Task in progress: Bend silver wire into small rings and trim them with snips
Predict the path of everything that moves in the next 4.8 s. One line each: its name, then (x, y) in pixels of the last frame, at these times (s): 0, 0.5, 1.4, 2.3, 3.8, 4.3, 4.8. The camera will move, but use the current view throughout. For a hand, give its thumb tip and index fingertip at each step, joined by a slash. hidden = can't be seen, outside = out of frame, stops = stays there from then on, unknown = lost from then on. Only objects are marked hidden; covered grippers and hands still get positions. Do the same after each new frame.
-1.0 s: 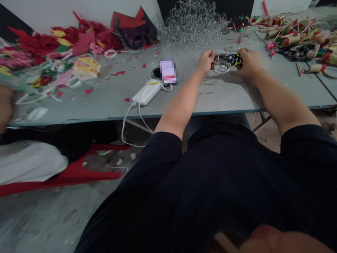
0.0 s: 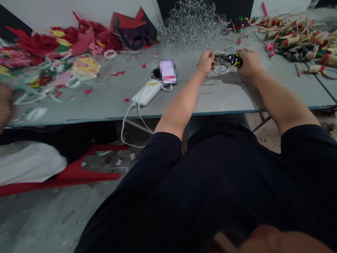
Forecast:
black and yellow snips: (233, 59) (239, 55) (240, 42) (238, 44) (233, 57) stops
right hand: (229, 75)/(227, 62) (236, 69)/(236, 54) (231, 58)/(235, 57) (233, 54)/(230, 57) (239, 68)/(237, 59) (235, 69)/(235, 58) (235, 69)/(235, 55)

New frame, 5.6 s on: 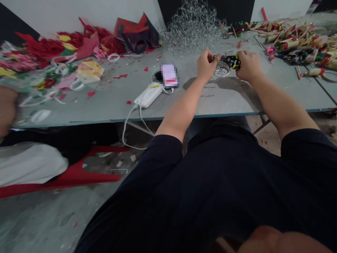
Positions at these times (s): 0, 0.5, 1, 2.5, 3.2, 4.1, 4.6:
looped silver wire piece: (221, 64) (221, 64) (220, 65) (220, 66) (219, 66) (213, 62) (214, 64)
left hand: (224, 50)/(211, 62) (220, 50)/(211, 62) (216, 51)/(211, 61) (215, 53)/(210, 63) (214, 52)/(209, 61) (210, 53)/(209, 57) (210, 58)/(209, 58)
right hand: (238, 70)/(235, 58) (235, 71)/(236, 58) (228, 73)/(232, 60) (235, 73)/(234, 63) (235, 74)/(235, 64) (235, 72)/(235, 64) (234, 72)/(235, 68)

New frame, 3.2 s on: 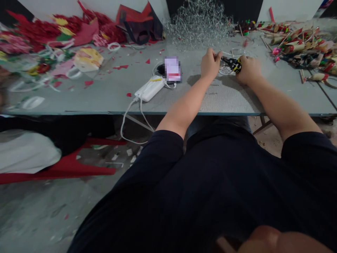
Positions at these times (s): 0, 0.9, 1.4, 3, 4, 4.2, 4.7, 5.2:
black and yellow snips: (233, 64) (233, 63) (233, 63) (229, 66) (231, 63) (233, 62) (240, 61) (237, 68)
looped silver wire piece: (223, 65) (218, 59) (219, 62) (217, 69) (216, 67) (218, 64) (223, 69) (217, 67)
left hand: (220, 50)/(214, 59) (215, 50)/(215, 54) (215, 55)/(214, 56) (219, 53)/(212, 62) (210, 54)/(210, 60) (225, 47)/(214, 59) (223, 57)/(219, 65) (216, 57)/(210, 70)

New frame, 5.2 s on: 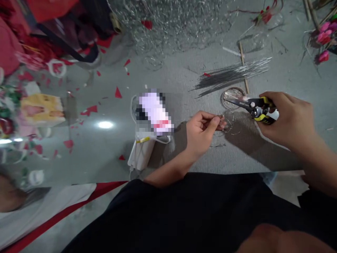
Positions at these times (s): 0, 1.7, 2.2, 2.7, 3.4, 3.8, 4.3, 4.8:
black and yellow snips: (256, 108) hidden hidden (258, 130) (256, 133) (256, 134) (257, 127) (253, 137)
looped silver wire piece: (227, 124) (227, 135) (227, 134) (227, 130) (224, 138) (225, 138) (226, 137) (224, 144)
left hand: (225, 112)/(216, 121) (226, 126)/(219, 133) (224, 127)/(219, 133) (223, 124)/(216, 131) (224, 124)/(216, 134) (222, 126)/(220, 137) (222, 124)/(219, 136) (229, 124)/(223, 134)

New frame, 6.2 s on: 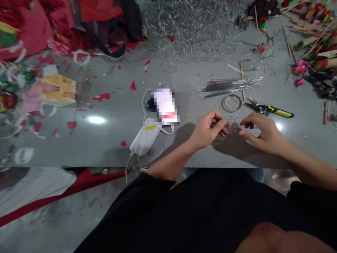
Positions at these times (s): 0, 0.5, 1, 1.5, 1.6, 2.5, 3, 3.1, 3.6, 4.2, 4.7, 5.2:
looped silver wire piece: (232, 129) (237, 132) (237, 136) (236, 136) (236, 136) (233, 132) (234, 129) (235, 129) (235, 132) (234, 133) (237, 126) (237, 126)
left hand: (232, 120)/(220, 124) (238, 139)/(229, 133) (235, 149)/(224, 146) (232, 146)/(226, 147) (233, 146)/(226, 147) (226, 126)/(227, 125) (234, 133)/(229, 129) (235, 132)/(227, 129) (237, 139)/(229, 132) (235, 138)/(230, 124) (231, 128)/(224, 122) (235, 126)/(226, 126)
right hand: (237, 130)/(242, 129) (235, 128)/(244, 133) (236, 135)/(243, 137) (234, 140)/(239, 143) (235, 139)/(238, 142) (240, 136)/(242, 138) (233, 137)/(232, 139) (236, 140)/(234, 140) (231, 133)/(234, 133) (233, 131)/(240, 130) (244, 123)/(245, 126) (238, 125)/(242, 129)

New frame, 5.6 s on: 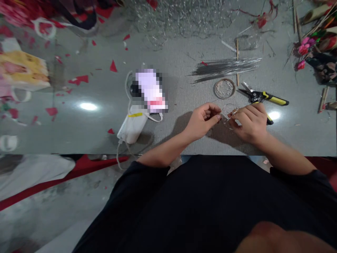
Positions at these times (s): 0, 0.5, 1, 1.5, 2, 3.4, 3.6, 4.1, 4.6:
looped silver wire piece: (229, 116) (228, 118) (228, 117) (228, 115) (228, 116) (227, 122) (227, 124) (230, 134) (232, 132)
left hand: (226, 116)/(216, 114) (230, 115)/(218, 116) (230, 116)/(217, 118) (225, 115)/(215, 115) (227, 117)/(215, 119) (218, 121)/(216, 121) (219, 123)/(217, 122) (221, 127)/(217, 125) (222, 126)/(216, 124)
right hand: (230, 115)/(234, 122) (226, 118)/(222, 117) (228, 119)/(221, 115) (229, 119)/(221, 113) (228, 118)/(218, 112) (222, 122)/(218, 120) (222, 123)/(220, 123) (222, 126)/(223, 123) (221, 123)/(226, 123)

